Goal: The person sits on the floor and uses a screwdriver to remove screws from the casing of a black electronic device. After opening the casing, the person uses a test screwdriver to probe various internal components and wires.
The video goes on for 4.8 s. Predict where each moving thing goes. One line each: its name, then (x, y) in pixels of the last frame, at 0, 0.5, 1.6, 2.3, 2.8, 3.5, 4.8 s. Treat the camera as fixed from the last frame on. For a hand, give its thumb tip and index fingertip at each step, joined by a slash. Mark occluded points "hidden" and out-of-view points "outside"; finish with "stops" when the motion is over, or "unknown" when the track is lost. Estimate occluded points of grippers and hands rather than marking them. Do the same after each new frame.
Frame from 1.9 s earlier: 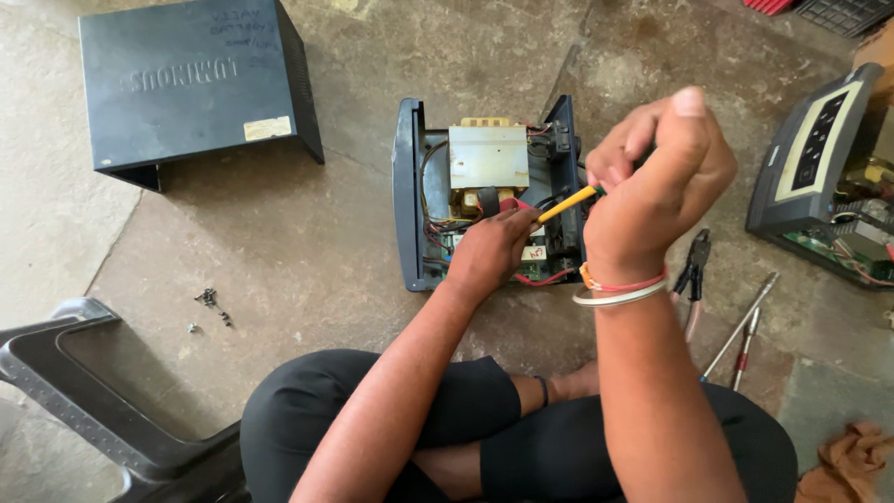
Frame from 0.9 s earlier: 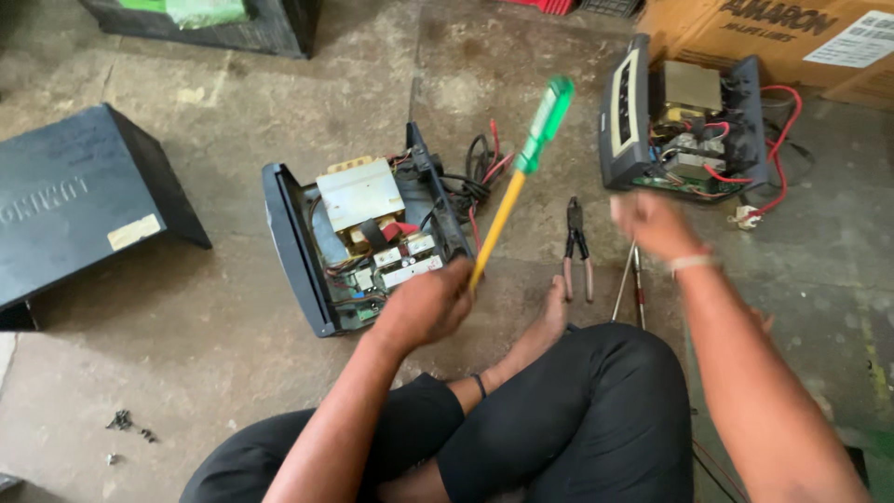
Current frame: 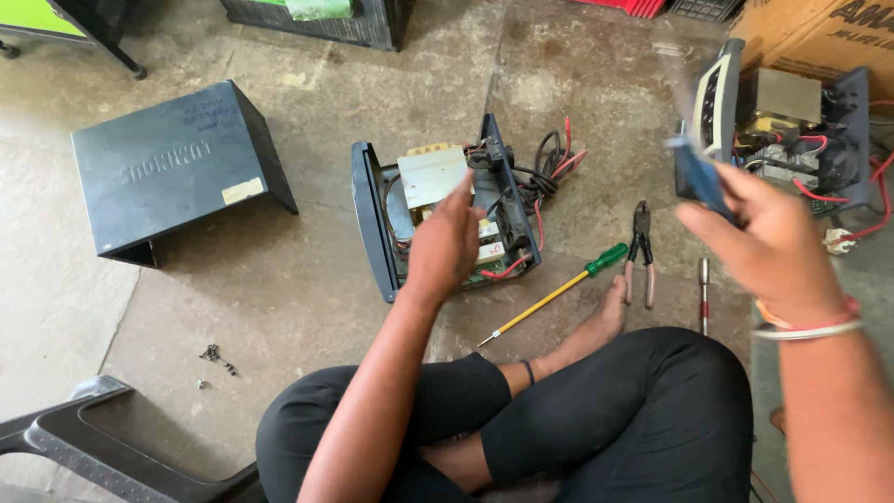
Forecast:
yellow screwdriver with green handle: (553, 295) (553, 295) (553, 295) (553, 295) (600, 282) (567, 278) (553, 178)
blue T-handle socket wrench: (694, 140) (511, 184) (493, 190) (636, 215) (609, 207) (636, 216) hidden
left hand: (483, 219)/(468, 174) (481, 228)/(484, 222) (482, 226)/(480, 223) (574, 295)/(569, 283) (563, 305)/(566, 300) (510, 314)/(508, 296) (477, 223)/(480, 215)
right hand: (690, 214)/(689, 173) (504, 162)/(524, 136) (490, 164)/(477, 151) (657, 164)/(666, 153) (609, 178)/(605, 158) (647, 212)/(646, 208) (597, 149)/(624, 84)

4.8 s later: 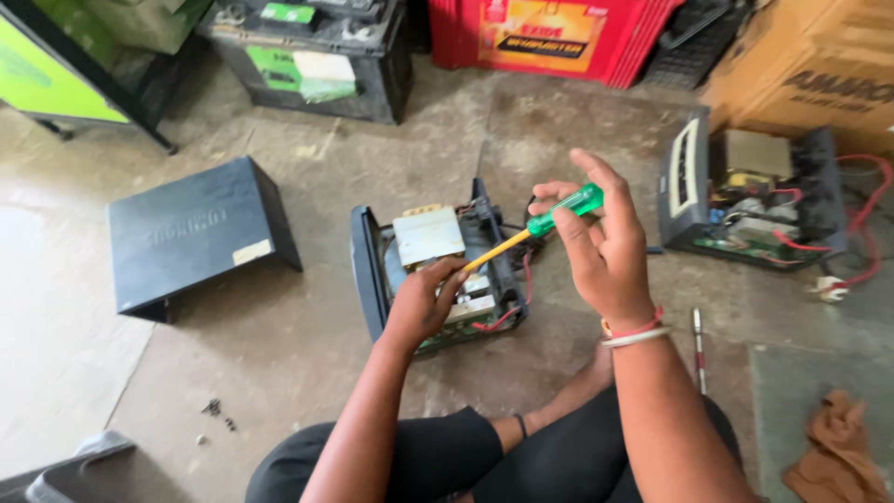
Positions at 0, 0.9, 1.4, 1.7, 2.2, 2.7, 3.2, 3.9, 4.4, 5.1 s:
yellow screwdriver with green handle: (520, 238) (488, 253) (485, 256) (482, 261) (466, 248) (394, 209) hidden hidden hidden hidden
left hand: (462, 276)/(466, 268) (470, 281)/(470, 270) (468, 284)/(468, 273) (469, 285)/(469, 277) (461, 244)/(476, 223) (487, 196)/(518, 176) (471, 188)/(488, 184) (490, 193)/(500, 194) (507, 173)/(514, 172) (516, 221)/(500, 170)
right hand: (555, 212)/(574, 156) (478, 251)/(482, 204) (462, 265)/(469, 212) (464, 268)/(467, 215) (501, 195)/(478, 202) (479, 170)/(471, 190) (480, 180)/(475, 214) (485, 180)/(479, 198) (500, 165)/(490, 185) (502, 188)/(491, 213)

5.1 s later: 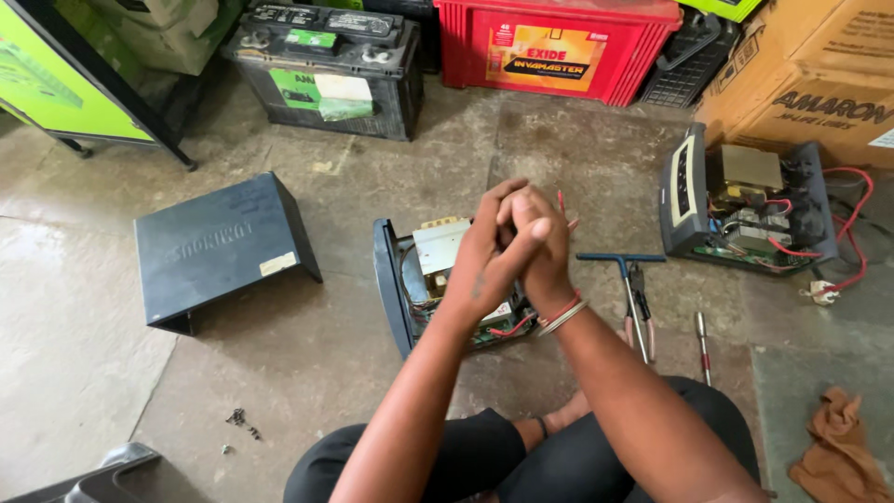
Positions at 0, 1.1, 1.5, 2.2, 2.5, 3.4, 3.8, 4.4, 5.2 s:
left hand: (543, 229)/(523, 184) (499, 265)/(496, 259) (496, 266)/(488, 258) (498, 270)/(493, 264) (498, 268)/(494, 262) (495, 202)/(504, 160) (538, 196)/(549, 190) (540, 178)/(541, 174) (542, 199)/(539, 191)
right hand: (526, 201)/(514, 224) (511, 192)/(505, 225) (499, 193)/(481, 230) (509, 185)/(478, 197) (502, 186)/(475, 203) (523, 177)/(506, 200) (524, 176)/(511, 201) (521, 174)/(512, 199) (513, 197)/(511, 226)

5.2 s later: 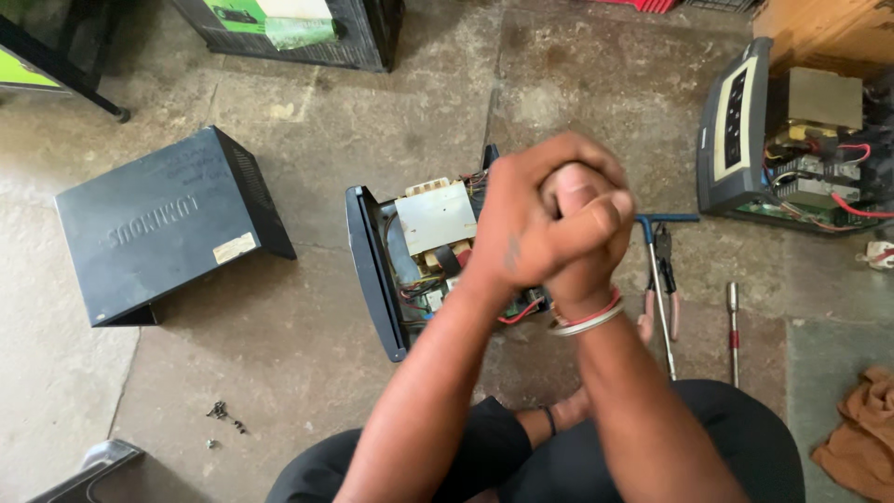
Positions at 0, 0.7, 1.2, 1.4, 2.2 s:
yellow screwdriver with green handle: hidden (562, 246) (539, 224) (540, 231) (541, 259)
left hand: (607, 202)/(599, 182) (530, 271)/(532, 232) (511, 255)/(515, 238) (514, 260)/(516, 243) (519, 267)/(516, 252)
right hand: (556, 183)/(548, 216) (626, 186)/(577, 196) (593, 203)/(575, 177) (593, 205)/(563, 181) (588, 197)/(543, 241)

